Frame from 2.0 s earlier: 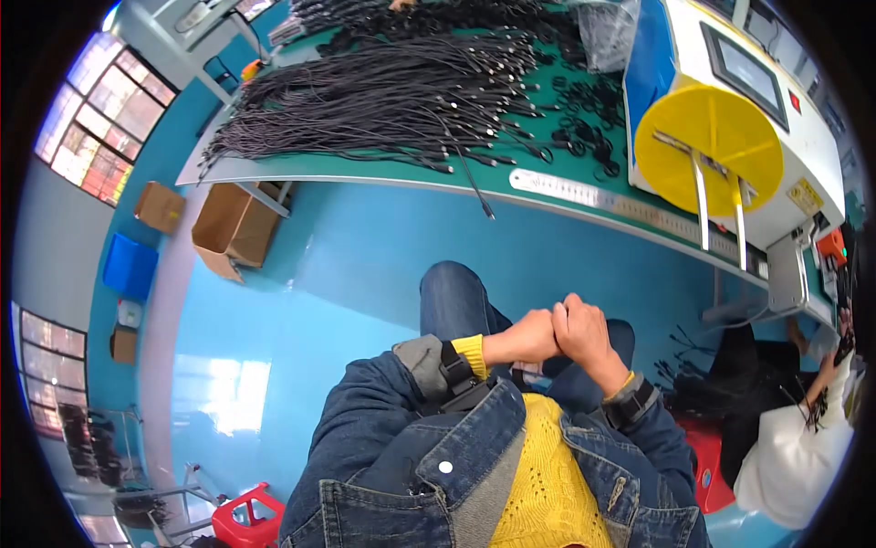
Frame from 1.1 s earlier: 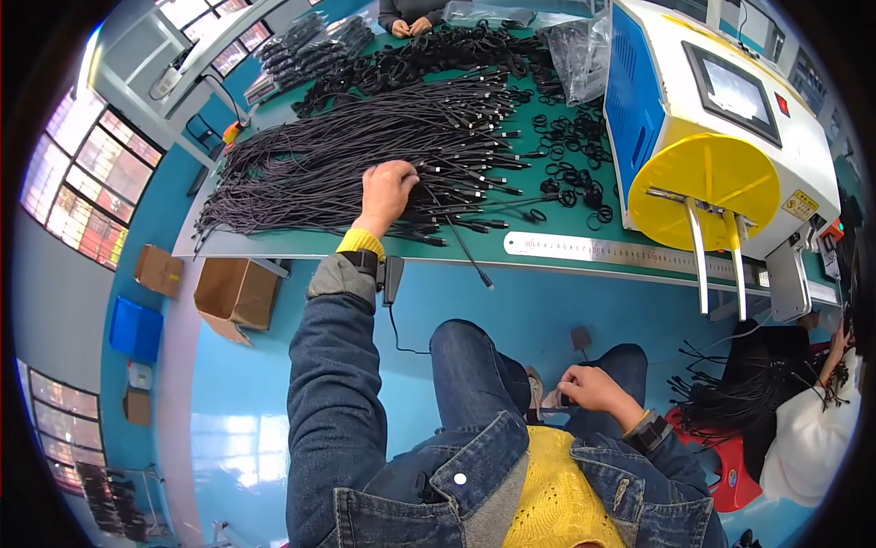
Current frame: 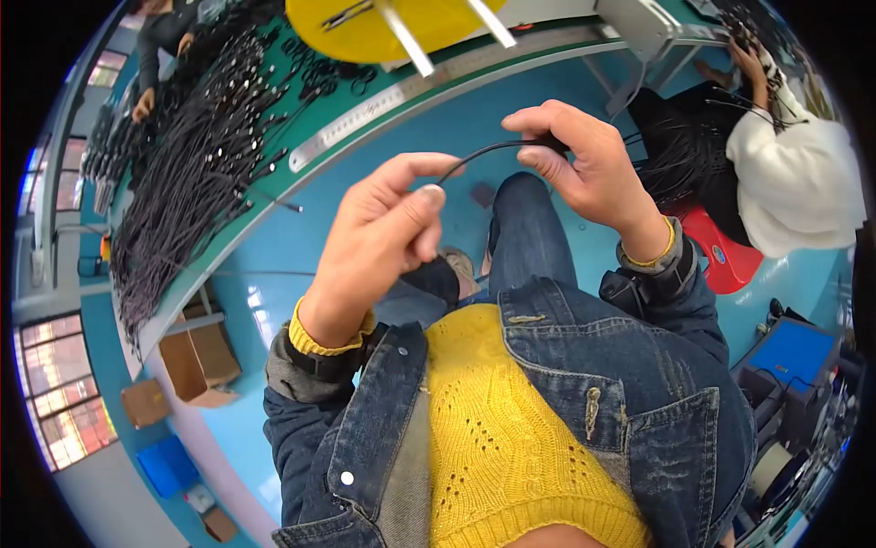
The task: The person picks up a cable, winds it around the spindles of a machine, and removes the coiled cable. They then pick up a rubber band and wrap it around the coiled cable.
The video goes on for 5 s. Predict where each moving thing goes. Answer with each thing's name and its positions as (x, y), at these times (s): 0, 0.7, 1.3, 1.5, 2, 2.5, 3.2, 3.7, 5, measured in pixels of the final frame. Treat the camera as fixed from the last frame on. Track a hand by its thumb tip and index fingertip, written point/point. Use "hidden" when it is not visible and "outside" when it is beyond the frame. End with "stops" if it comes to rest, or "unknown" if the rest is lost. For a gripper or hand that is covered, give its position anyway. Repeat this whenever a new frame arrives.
black cable: (472, 155) (422, 7) (399, 7) (391, 10) (416, 27) (446, 42) (451, 52) (461, 43) (431, 256)
left hand: (430, 190)/(455, 193) (394, 26)/(394, 23) (370, 49)/(369, 36) (365, 51)/(359, 36) (384, 83)/(374, 55) (417, 80)/(405, 42) (427, 57)/(377, 5) (446, 59)/(435, 31) (437, 218)/(455, 236)
right hand: (526, 158)/(513, 128) (481, 35)/(487, 23) (528, 135)/(534, 139) (541, 184)/(545, 189) (536, 197)/(537, 203) (535, 192)/(536, 199) (458, 79)/outside (451, 62)/(479, 13) (424, 231)/(424, 215)

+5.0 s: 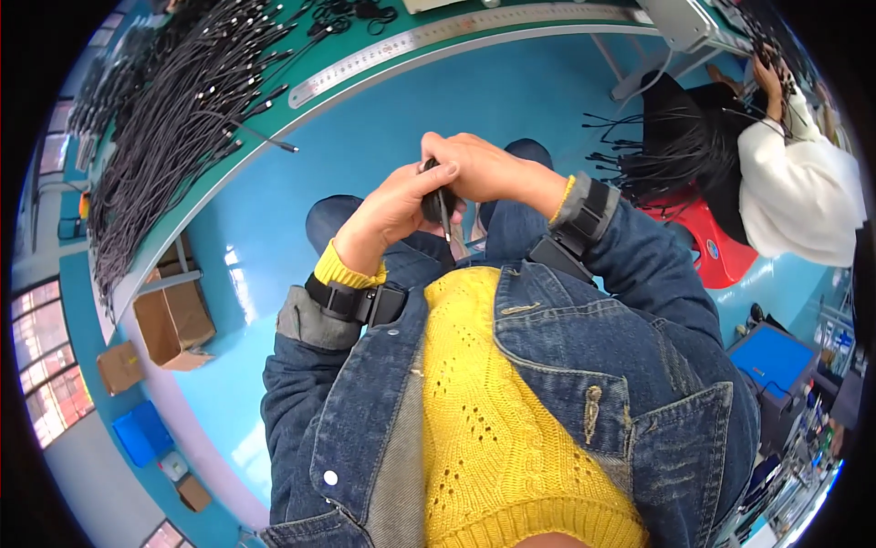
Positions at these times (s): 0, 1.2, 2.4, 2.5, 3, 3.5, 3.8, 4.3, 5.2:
black cable: (438, 201) (436, 208) (423, 209) (419, 208) (363, 202) (320, 189) (305, 161) (350, 164) (399, 179)
black rubber band: hidden hidden hidden hidden hidden hidden (347, 37) (398, 164) (425, 193)
left hand: (453, 159)/(467, 182) (459, 210)/(461, 225) (438, 233)/(439, 239) (431, 234)/(433, 241) (386, 220)/(384, 220) (349, 191)/(353, 198) (334, 156)/(338, 159) (384, 159)/(386, 169) (435, 202)/(435, 182)
right hand: (431, 175)/(433, 159) (445, 201)/(443, 189) (435, 195)/(429, 190) (431, 198)/(425, 193) (374, 196)/(374, 188) (351, 81)/(357, 65) (346, 45)/(358, 38) (411, 157)/(410, 174) (435, 211)/(433, 181)

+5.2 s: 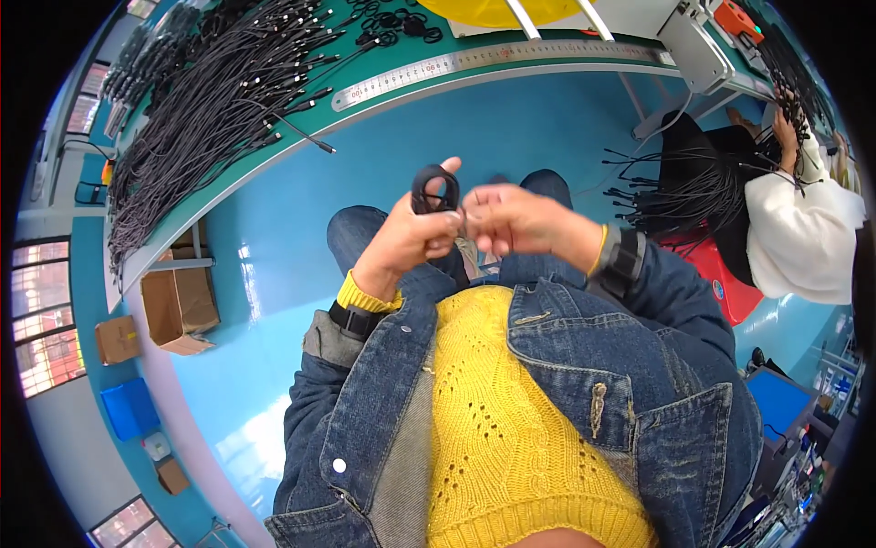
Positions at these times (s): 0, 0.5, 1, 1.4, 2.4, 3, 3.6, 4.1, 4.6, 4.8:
black cable: (434, 193) (463, 207) (448, 192) (460, 220) (206, 8) hidden hidden hidden hidden hidden
black cable: hidden hidden hidden hidden hidden (220, 133) (403, 172) (448, 174) outside outside
black rubber band: (456, 210) (461, 204) (454, 190) hidden hidden hidden hidden hidden hidden hidden
left hand: (465, 219)/(466, 201) (464, 213)/(473, 203) (446, 196)/(450, 186) (481, 240)/(482, 237) (205, 62)/(210, 69) (217, 135)/(216, 140) (337, 220)/(335, 229) (385, 198)/(382, 206) (414, 1)/outside (420, 10)/(422, 0)
right hand: (464, 228)/(464, 200) (477, 195)/(484, 189) (474, 188)/(484, 179) (466, 214)/(465, 193) (472, 229)/(484, 234) (474, 231)/(481, 233) (554, 163)/(552, 97) (561, 184)/(564, 155) (599, 20)/(604, 11) (572, 4)/(580, 3)

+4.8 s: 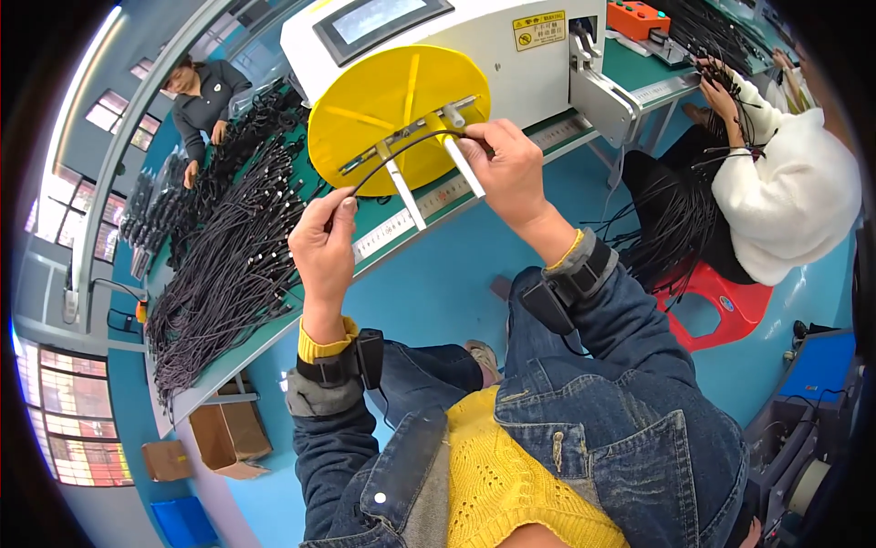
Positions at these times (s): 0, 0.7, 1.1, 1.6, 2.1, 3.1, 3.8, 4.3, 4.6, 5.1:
black cable: (390, 158) (392, 166) (413, 172) (434, 181) (454, 186) (458, 185) (477, 290) (448, 349) (459, 353) (462, 360)
left hand: (351, 204)/(350, 193) (368, 215)/(368, 202) (383, 217)/(378, 194) (419, 224)/(408, 190) (438, 196)/(409, 155) (445, 194)/(428, 166) (459, 289)/(452, 284) (448, 316)/(467, 332) (465, 336)/(475, 359) (481, 353)/(480, 377)
right hand: (465, 140)/(471, 135) (530, 254)/(537, 255) (534, 294)/(540, 299) (528, 297)/(533, 304) (485, 223)/(497, 208) (460, 213)/(461, 150) (486, 277)/(484, 262) (450, 324)/(454, 314) (459, 335)/(461, 324) (467, 348)/(464, 338)

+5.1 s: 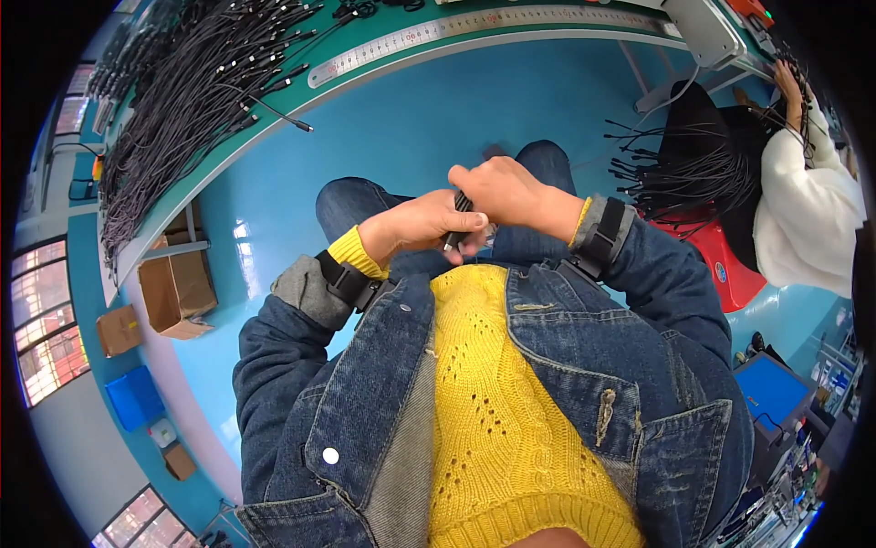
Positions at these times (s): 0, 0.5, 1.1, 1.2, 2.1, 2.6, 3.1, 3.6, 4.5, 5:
black cable: (460, 211) (453, 219) (439, 217) (434, 214) (327, 26) (360, 24) (331, 27) (308, 41) (414, 153) (413, 160)
black rubber band: hidden hidden hidden hidden (370, 30) (382, 19) (424, 5) (402, 37) (439, 131) (414, 167)
left hand: (491, 206)/(478, 237) (478, 227)/(468, 244) (456, 239)/(454, 246) (451, 236)/(452, 239) (358, 20)/(355, 20) (379, 24)/(372, 21) (356, 29)/(351, 25) (344, 39)/(338, 40) (439, 175)/(439, 167) (430, 189)/(439, 167)
right hand: (468, 199)/(465, 186) (473, 206)/(469, 199) (451, 205)/(451, 198) (447, 210)/(444, 198) (377, 32)/(378, 25) (380, 12)/(385, 25) (420, 2)/(420, 11) (417, 31)/(418, 43) (445, 143)/(429, 111) (457, 172)/(448, 166)

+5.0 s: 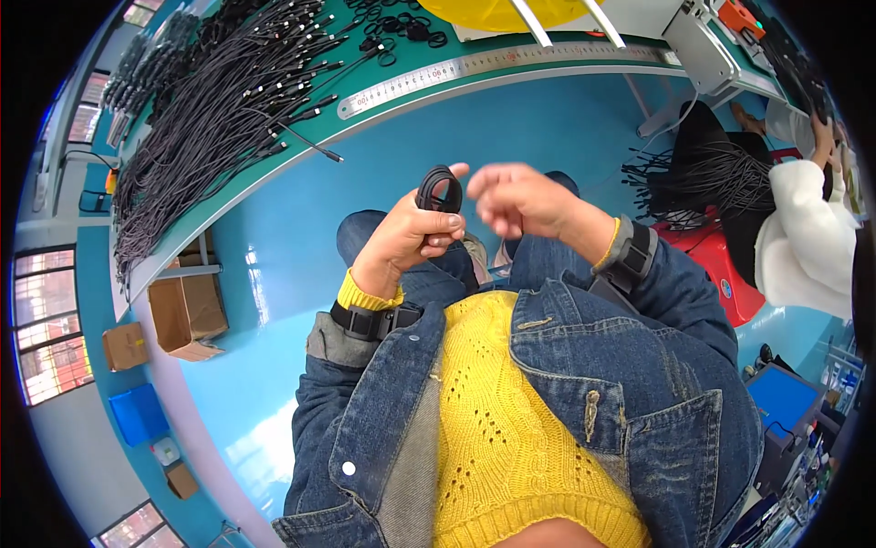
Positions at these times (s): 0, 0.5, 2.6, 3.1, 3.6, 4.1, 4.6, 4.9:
black cable: (439, 193) (456, 199) (456, 200) (454, 207) (394, 162) hidden hidden hidden
black cable: hidden hidden (326, 100) (326, 100) (326, 100) (308, 119) (218, 148) (258, 153)
left hand: (457, 220)/(463, 200) (444, 201)/(466, 189) (479, 229)/(463, 187) (473, 223)/(473, 214) (404, 172)/(397, 179) (298, 118)/(291, 111) (209, 151)/(203, 155) (242, 154)/(233, 153)
right hand: (481, 205)/(471, 199) (461, 178)/(469, 173) (437, 208)/(447, 181) (437, 191)/(457, 187) (456, 200)/(468, 207) (475, 225)/(483, 222) (483, 213)/(486, 211) (438, 198)/(434, 194)

